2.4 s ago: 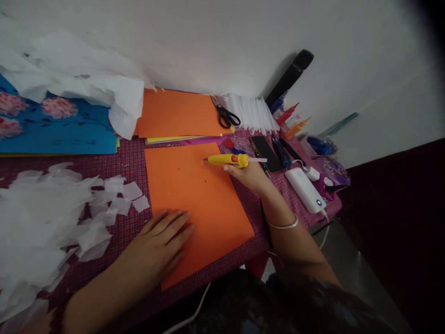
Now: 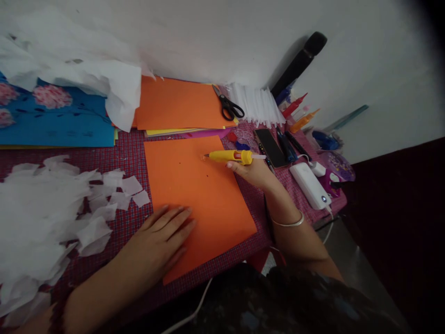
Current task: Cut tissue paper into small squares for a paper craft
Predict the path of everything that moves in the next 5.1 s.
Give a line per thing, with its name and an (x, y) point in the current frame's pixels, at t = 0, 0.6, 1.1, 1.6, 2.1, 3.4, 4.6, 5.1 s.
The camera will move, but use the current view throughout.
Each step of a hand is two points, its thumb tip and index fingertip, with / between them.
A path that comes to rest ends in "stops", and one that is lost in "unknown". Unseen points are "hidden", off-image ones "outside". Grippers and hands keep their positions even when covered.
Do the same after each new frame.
yellow hot glue gun: (232, 157) (233, 154) (233, 156) (236, 154) (233, 155) (237, 150) (233, 155) (229, 147)
right hand: (223, 163)/(228, 164) (224, 160)/(226, 160) (225, 164)/(228, 164) (226, 162)/(227, 160) (227, 161)/(228, 163) (230, 156)/(228, 159) (225, 161)/(230, 164) (222, 158)/(221, 154)

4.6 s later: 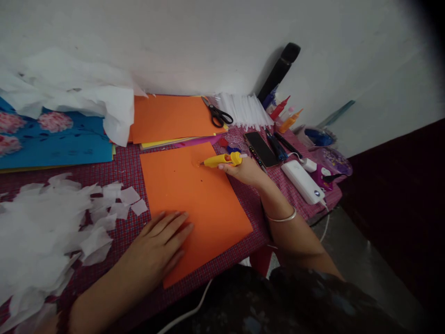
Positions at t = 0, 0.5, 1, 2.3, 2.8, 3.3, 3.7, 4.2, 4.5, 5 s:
yellow hot glue gun: (224, 160) (219, 152) (251, 157) (289, 198) stops
left hand: (182, 245)/(192, 228) (181, 244)/(191, 227) (181, 242)/(191, 225) (184, 244)/(194, 228) (184, 242)/(194, 227) (96, 319)/(118, 283) outside outside outside outside
right hand: (217, 165)/(223, 168) (213, 163)/(213, 159) (246, 177)/(237, 166) (300, 208)/(288, 196) (243, 234)/(237, 230) (190, 233)/(184, 225) (182, 217)/(182, 215) (179, 214)/(182, 212) stops

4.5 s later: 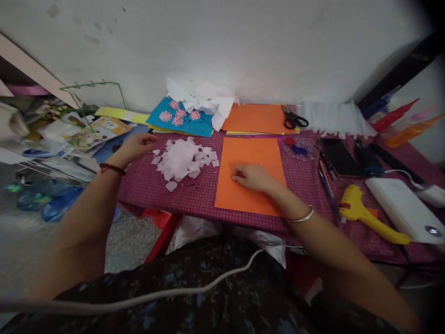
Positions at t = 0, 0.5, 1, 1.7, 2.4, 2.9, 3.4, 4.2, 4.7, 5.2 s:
twisted white tissue scrap: (155, 148) (153, 142) (217, 145) (255, 159) (247, 161) (242, 163) (251, 163) hidden hidden hidden
left hand: (155, 149)/(158, 144) (157, 147)/(155, 148) (221, 151)/(215, 150) (213, 170)/(216, 170) (158, 154)/(157, 153) (231, 152)/(230, 154) (248, 164)/(248, 167) (245, 159)/(247, 161) stops
right hand: (235, 177)/(237, 178) (236, 177)/(237, 178) (235, 158)/(232, 141) (253, 151)/(252, 153) (243, 161)/(241, 162) (243, 155)/(240, 158) (248, 153)/(250, 154) (245, 159)/(247, 156) (243, 157)/(241, 155) (245, 160)/(243, 155)

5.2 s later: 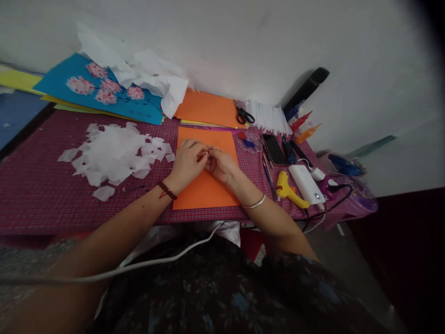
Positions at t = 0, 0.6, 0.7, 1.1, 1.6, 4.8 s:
left hand: (204, 155)/(206, 154) (203, 149)/(205, 151) (206, 148)/(209, 150) (208, 153)/(216, 154) (210, 150)/(218, 146) unknown
right hand: (204, 154)/(203, 149) (202, 141)/(207, 156) (203, 140)/(207, 156) (204, 139)/(211, 158) (200, 145)/(207, 159) (289, 156)/(277, 156)

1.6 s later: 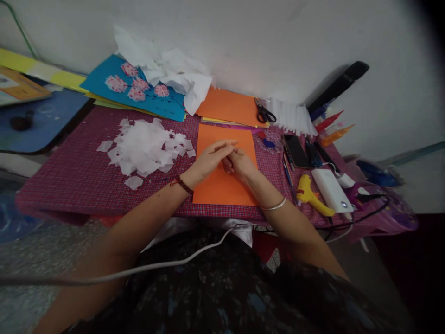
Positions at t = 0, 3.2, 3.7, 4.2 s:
thin wooden stick: hidden (306, 139) (280, 108) (265, 133)
right hand: (221, 142)/(227, 156) (316, 158)/(301, 157) (280, 120)/(279, 123) (273, 133)/(275, 136)

